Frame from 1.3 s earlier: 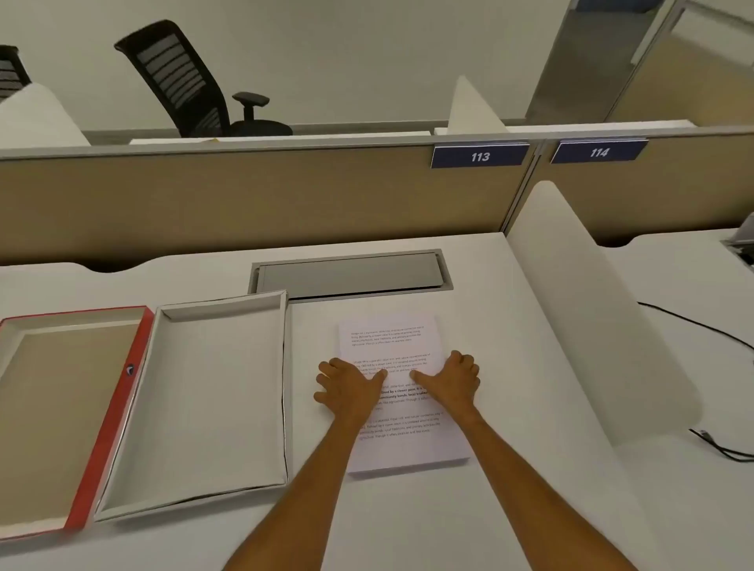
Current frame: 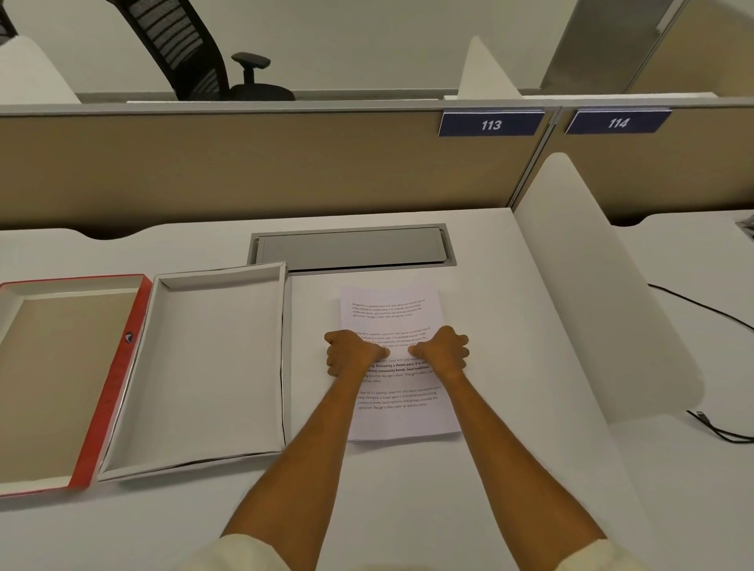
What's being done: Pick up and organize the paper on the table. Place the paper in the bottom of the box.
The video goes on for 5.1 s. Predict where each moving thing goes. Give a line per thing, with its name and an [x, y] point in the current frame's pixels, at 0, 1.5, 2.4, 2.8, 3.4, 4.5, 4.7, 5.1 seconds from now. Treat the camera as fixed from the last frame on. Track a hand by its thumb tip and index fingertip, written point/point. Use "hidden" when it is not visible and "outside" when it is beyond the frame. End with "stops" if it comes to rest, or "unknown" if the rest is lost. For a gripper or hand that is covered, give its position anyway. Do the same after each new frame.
stack of printed paper: [397, 360] [412, 319] [411, 325] [401, 318] [341, 337] [189, 357] [192, 359] [195, 357]
left hand: [389, 350]/[346, 343] [378, 328]/[357, 317] [382, 337]/[355, 317] [375, 321]/[351, 308] [315, 328]/[294, 319] [168, 357]/[156, 346] stops
right hand: [409, 351]/[435, 342] [426, 325]/[469, 309] [422, 333]/[465, 314] [418, 316]/[454, 308] [357, 327]/[391, 317] [224, 353]/[238, 341] [231, 354]/[241, 347] [235, 349]/[241, 348]

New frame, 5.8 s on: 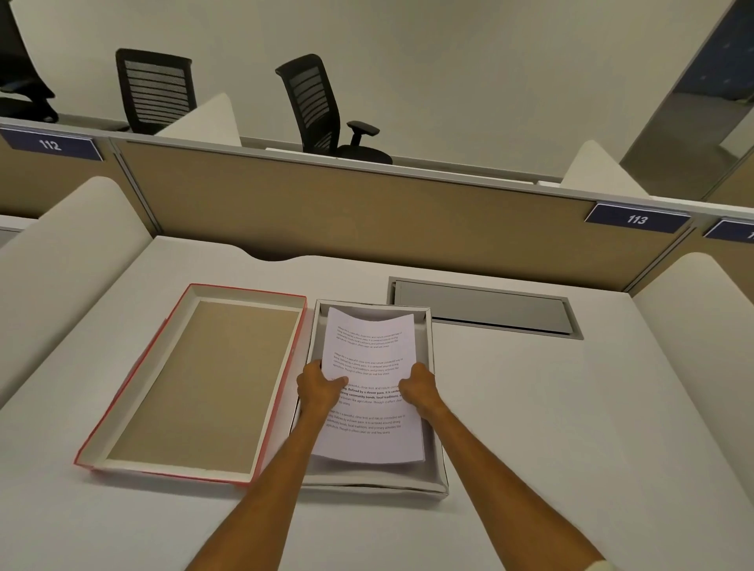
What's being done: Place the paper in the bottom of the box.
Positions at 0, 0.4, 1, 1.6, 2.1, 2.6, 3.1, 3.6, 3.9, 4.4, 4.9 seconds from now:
left hand: [348, 378]/[333, 370] [348, 381]/[332, 369] [350, 385]/[328, 369] [351, 391]/[327, 373] [353, 389]/[327, 370] [380, 428]/[375, 423] [379, 442]/[371, 432] [379, 452]/[371, 440] [378, 453]/[372, 442] [371, 450]/[370, 444] [162, 378]/[155, 358]
right hand: [400, 380]/[403, 380] [401, 385]/[403, 382] [403, 393]/[411, 386] [404, 401]/[415, 383] [402, 396]/[414, 382] [394, 334]/[396, 315] [388, 322]/[377, 314] [389, 324]/[374, 317] [388, 325]/[373, 317] [387, 323]/[371, 309] [279, 381]/[292, 354]

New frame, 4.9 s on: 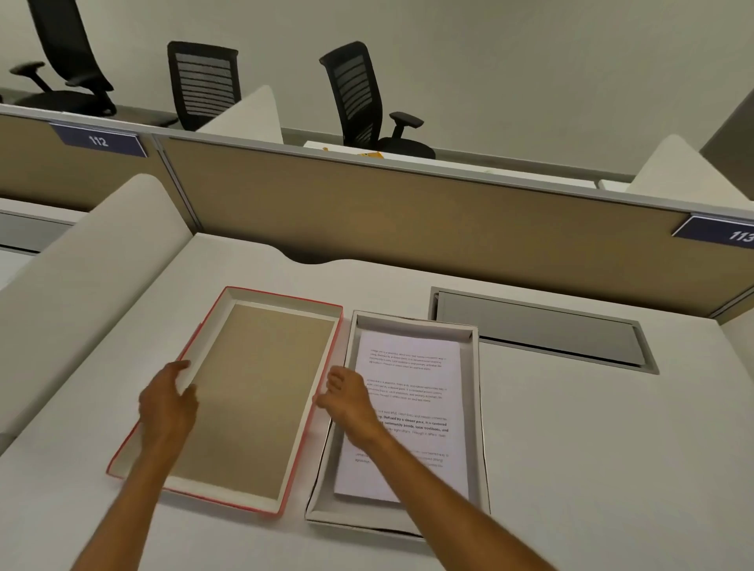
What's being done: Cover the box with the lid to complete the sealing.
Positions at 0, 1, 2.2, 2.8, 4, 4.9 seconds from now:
red box lid: [245, 396] [215, 392] [321, 415] [375, 394] [407, 417] [409, 418]
left hand: [193, 392]/[187, 369] [129, 402]/[100, 383] [247, 396]/[272, 404] [295, 397]/[305, 383] [345, 409]/[329, 379] [388, 403]/[367, 361]
right hand: [312, 405]/[326, 373] [249, 416]/[265, 390] [350, 386]/[337, 370] [475, 390]/[454, 387] [491, 434]/[480, 441] [437, 413]/[465, 379]

